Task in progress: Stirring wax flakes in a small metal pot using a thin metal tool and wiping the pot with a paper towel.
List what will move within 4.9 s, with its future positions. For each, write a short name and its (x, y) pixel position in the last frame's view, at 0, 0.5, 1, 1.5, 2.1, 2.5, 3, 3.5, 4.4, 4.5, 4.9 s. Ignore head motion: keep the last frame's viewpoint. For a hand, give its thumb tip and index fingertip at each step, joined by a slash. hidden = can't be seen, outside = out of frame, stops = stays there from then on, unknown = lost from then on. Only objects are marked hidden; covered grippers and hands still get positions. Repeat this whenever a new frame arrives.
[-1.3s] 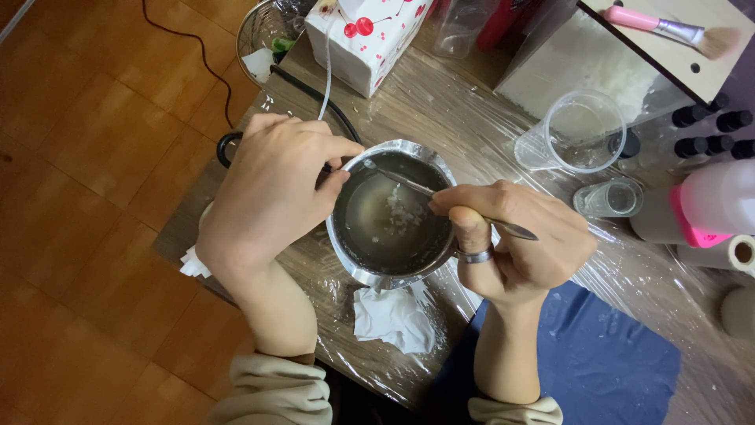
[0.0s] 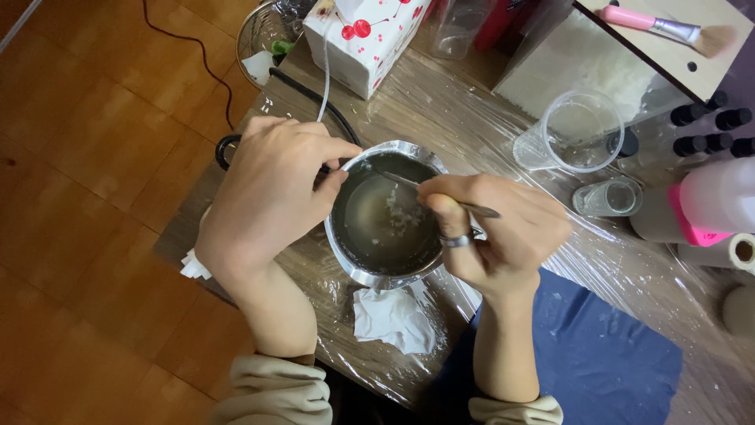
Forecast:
thin metal stirring tool: (434, 191) (439, 198) (427, 193) (426, 195) (508, 223) (474, 246) (455, 267) (471, 232) (447, 233) (435, 229) (436, 223)
left hand: (343, 172)/(362, 161) (348, 171)/(364, 163) (346, 171)/(363, 164) (349, 169)/(363, 155) (358, 167)/(360, 152) (343, 167)/(344, 179) (345, 168)/(352, 170) (347, 170)/(359, 157) (354, 162)/(356, 157) stops
right hand: (446, 199)/(425, 195) (449, 205)/(425, 196) (443, 201)/(420, 196) (443, 194)/(423, 200) (533, 225)/(500, 232) (489, 251)/(472, 259) (459, 281)/(451, 277) (464, 224)/(459, 232) (451, 223)/(445, 237) (437, 224)/(432, 233) (447, 223)/(435, 231)

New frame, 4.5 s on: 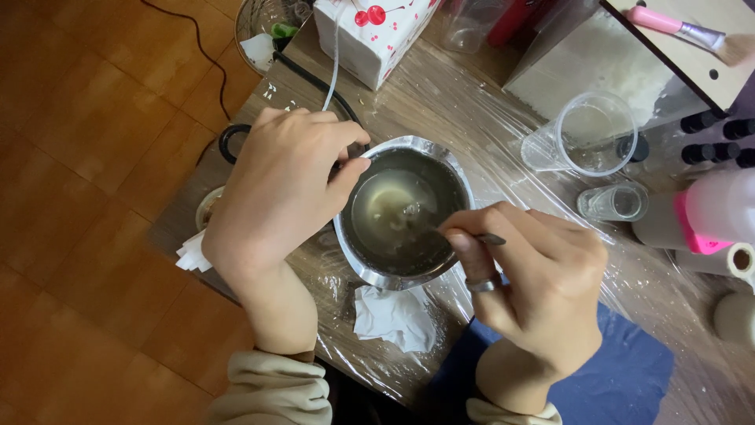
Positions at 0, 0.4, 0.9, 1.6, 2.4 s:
thin metal stirring tool: (457, 233) (459, 227) (454, 208) (450, 206) (436, 201)
left hand: (365, 157)/(366, 154) (370, 154)/(367, 150) (352, 132)/(359, 158) (350, 138)/(363, 158) (356, 145)/(359, 163)
right hand: (460, 229)/(451, 236) (473, 228)/(455, 235) (460, 199)/(450, 213) (456, 206)/(442, 210) (441, 206)/(432, 207)

